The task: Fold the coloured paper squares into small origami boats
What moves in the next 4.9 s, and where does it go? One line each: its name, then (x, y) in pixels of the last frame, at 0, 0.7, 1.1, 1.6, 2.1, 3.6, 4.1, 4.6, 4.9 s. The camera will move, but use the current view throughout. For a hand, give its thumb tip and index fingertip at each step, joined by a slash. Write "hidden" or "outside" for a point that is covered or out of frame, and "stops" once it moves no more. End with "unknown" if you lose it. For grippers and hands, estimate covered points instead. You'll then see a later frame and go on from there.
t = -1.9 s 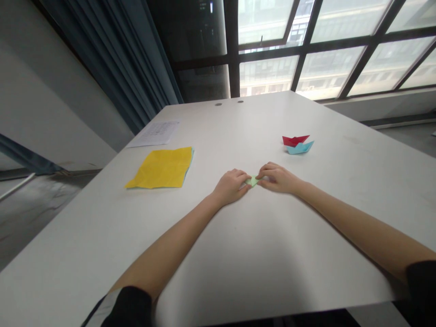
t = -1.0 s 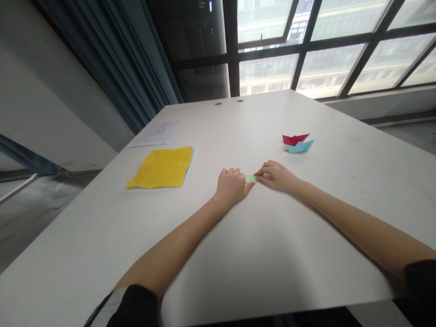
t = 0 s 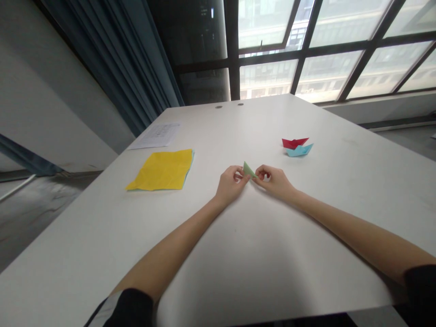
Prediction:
green origami paper boat: (249, 171) (250, 176) (250, 174) (249, 174) (252, 184) (251, 184) (248, 186) (252, 173) (250, 176)
left hand: (249, 176)/(244, 176) (243, 176)/(244, 170) (242, 175)/(247, 170) (251, 181)/(246, 171) (251, 176)/(251, 178) (248, 174)/(249, 175) (247, 174)/(248, 175) (253, 179)/(247, 165) (251, 177)/(248, 165)
right hand: (255, 179)/(257, 177) (255, 178)/(252, 169) (257, 174)/(254, 169) (255, 175)/(256, 169) (253, 175)/(251, 174) (254, 177)/(252, 173) (252, 184)/(251, 182) (256, 175)/(255, 170) (256, 179)/(253, 171)

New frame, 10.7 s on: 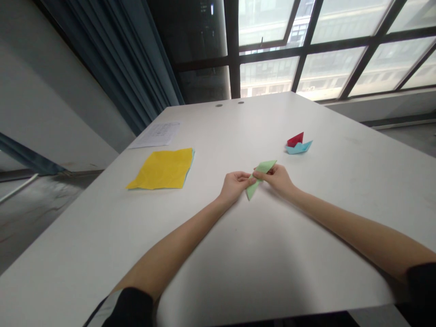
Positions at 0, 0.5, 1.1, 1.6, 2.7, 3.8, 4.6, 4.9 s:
green origami paper boat: (258, 178) (260, 180) (251, 172) (252, 177) (257, 183) (256, 185) (278, 165) (304, 158)
left hand: (259, 181)/(254, 179) (260, 183)/(255, 182) (249, 172)/(245, 173) (244, 173)/(244, 170) (254, 187)/(255, 178) (258, 189)/(255, 179) (262, 195)/(249, 170) unknown
right hand: (253, 175)/(255, 171) (261, 166)/(260, 166) (255, 173)/(254, 164) (262, 178)/(258, 177) (259, 184)/(256, 183) (260, 183)/(255, 180) (276, 166)/(276, 167) (309, 156)/(309, 156)

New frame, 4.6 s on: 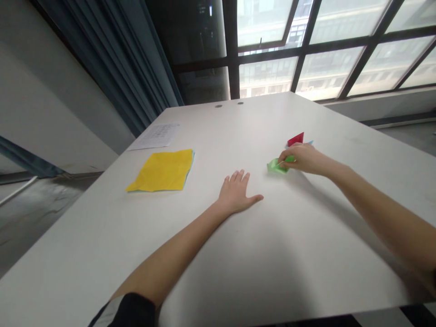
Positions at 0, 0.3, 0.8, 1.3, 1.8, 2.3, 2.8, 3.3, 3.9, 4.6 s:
green origami paper boat: (279, 165) (306, 158) (305, 157) (313, 156) stops
yellow paper square: (164, 172) (164, 172) (164, 172) (164, 172) (164, 172) (164, 172) (160, 170) (162, 170) (180, 147) (252, 179)
right hand: (277, 167)/(276, 167) (310, 156)/(310, 156) (310, 156)/(309, 155) (279, 169)/(273, 157) (267, 198)/(256, 175) (267, 198)/(256, 175) unknown

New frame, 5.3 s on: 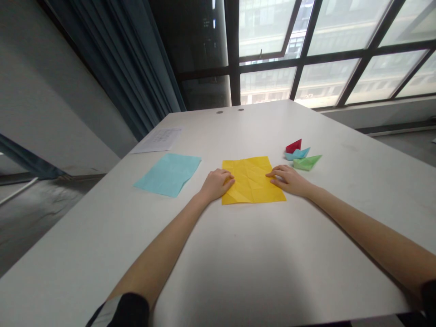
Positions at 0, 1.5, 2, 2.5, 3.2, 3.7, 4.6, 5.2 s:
yellow paper square: (251, 180) (253, 182) (254, 184) (253, 189) (252, 189) (250, 189) (247, 190) (251, 187)
left hand: (235, 181)/(234, 179) (227, 179)/(230, 176) (225, 178)/(230, 176) (223, 179)/(230, 181) (252, 195)/(250, 181) (240, 201)/(232, 177) unknown
right hand: (272, 181)/(267, 177) (275, 176)/(273, 175) (275, 175)/(271, 173) (279, 174)/(270, 176) (260, 192)/(252, 181) (264, 197)/(259, 175) (258, 205)/(251, 193) (257, 196)/(257, 198)

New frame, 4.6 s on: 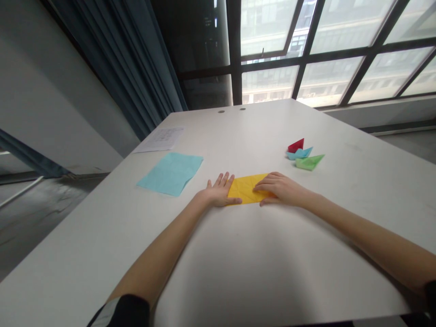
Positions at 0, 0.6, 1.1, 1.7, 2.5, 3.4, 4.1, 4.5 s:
yellow paper square: (251, 189) (254, 186) (256, 170) (258, 176) (251, 176) (252, 189) stops
right hand: (261, 204)/(254, 192) (260, 195)/(260, 197) (269, 172)/(264, 167) (269, 167)/(268, 165) (274, 174)/(275, 169) (280, 174)/(273, 177) (260, 191)/(254, 182) (258, 196)/(255, 178)

